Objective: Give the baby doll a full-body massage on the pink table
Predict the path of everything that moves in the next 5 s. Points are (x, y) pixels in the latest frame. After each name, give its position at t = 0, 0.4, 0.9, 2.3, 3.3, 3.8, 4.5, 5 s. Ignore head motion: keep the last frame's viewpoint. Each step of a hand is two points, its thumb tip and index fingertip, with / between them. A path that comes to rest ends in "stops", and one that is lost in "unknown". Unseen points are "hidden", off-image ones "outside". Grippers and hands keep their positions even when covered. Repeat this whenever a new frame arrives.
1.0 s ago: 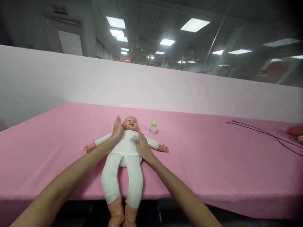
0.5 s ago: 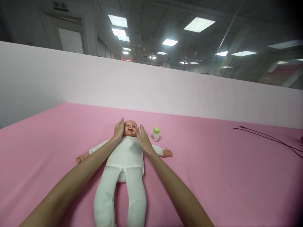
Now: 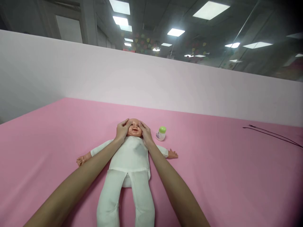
left hand: (131, 121)/(130, 119) (133, 120)/(131, 119) (132, 120)/(131, 120) (130, 132)/(130, 124) (108, 149)/(107, 139) (116, 150)/(115, 140) (96, 139)/(94, 139) (113, 146)/(113, 139)
right hand: (139, 123)/(138, 122) (140, 123)/(138, 122) (141, 123)/(138, 121) (138, 134)/(140, 125) (151, 148)/(154, 149) (142, 145)/(143, 141) (165, 160)/(171, 159) (158, 152)/(161, 146)

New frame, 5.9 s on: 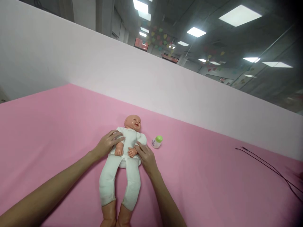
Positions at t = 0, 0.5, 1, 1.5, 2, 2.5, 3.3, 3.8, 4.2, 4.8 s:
left hand: (117, 140)/(124, 139) (111, 131)/(111, 132) (115, 137)/(119, 135) (114, 135)/(115, 133) (110, 132)/(110, 131) (114, 140)/(121, 139) (114, 139)/(119, 137) (106, 128)/(105, 130) (114, 140)/(119, 138) (108, 130)/(107, 130)
right hand: (139, 151)/(133, 147) (146, 144)/(150, 138) (141, 151)/(139, 144) (144, 149)/(143, 143) (147, 145)/(148, 141) (141, 153)/(136, 147) (142, 153)/(136, 146) (151, 144)/(151, 142) (141, 153)/(135, 146) (147, 146)/(149, 141)

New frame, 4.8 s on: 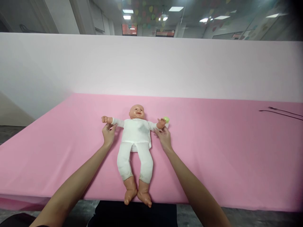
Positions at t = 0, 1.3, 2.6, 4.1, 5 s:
left hand: (116, 124)/(116, 124) (121, 128)/(124, 125) (115, 123)/(114, 124) (114, 124)/(97, 118) (123, 126)/(127, 119)
right hand: (155, 129)/(156, 125) (150, 134)/(148, 128) (156, 128)/(157, 125) (171, 125)/(176, 124) (176, 126)/(176, 123)

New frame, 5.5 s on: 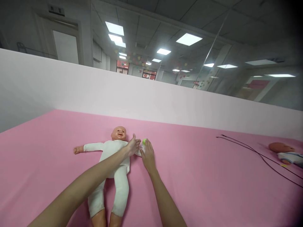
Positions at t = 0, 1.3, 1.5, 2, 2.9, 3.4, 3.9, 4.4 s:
right hand: (141, 148)/(144, 140) (116, 158)/(117, 142) (115, 162)/(117, 150) (121, 148)/(125, 141) (119, 150)/(123, 143) (115, 165)/(120, 153) (121, 163)/(128, 153) (123, 155)/(127, 148)

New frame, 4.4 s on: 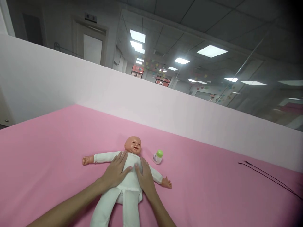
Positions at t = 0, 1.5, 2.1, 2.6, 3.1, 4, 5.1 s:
left hand: (132, 166)/(129, 153) outside (143, 153)/(153, 161) (149, 145)/(157, 150) (144, 155)/(156, 164) (133, 172)/(131, 159) (117, 187)/(117, 174)
right hand: (136, 165)/(139, 157) (134, 177)/(134, 167) (164, 159)/(162, 151) (158, 159)/(158, 151) (146, 160)/(148, 150) (127, 171)/(130, 158) (144, 172)/(146, 164)

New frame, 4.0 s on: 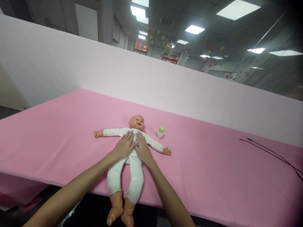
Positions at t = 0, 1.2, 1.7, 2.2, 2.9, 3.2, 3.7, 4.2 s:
left hand: (138, 142)/(136, 134) (125, 152)/(124, 144) unknown
right hand: (133, 142)/(135, 133) (148, 143)/(150, 138) (163, 147)/(167, 152) (166, 141)/(165, 142) (148, 137)/(148, 141) (169, 134)/(168, 138) (146, 139)/(146, 141) (165, 134)/(164, 138)

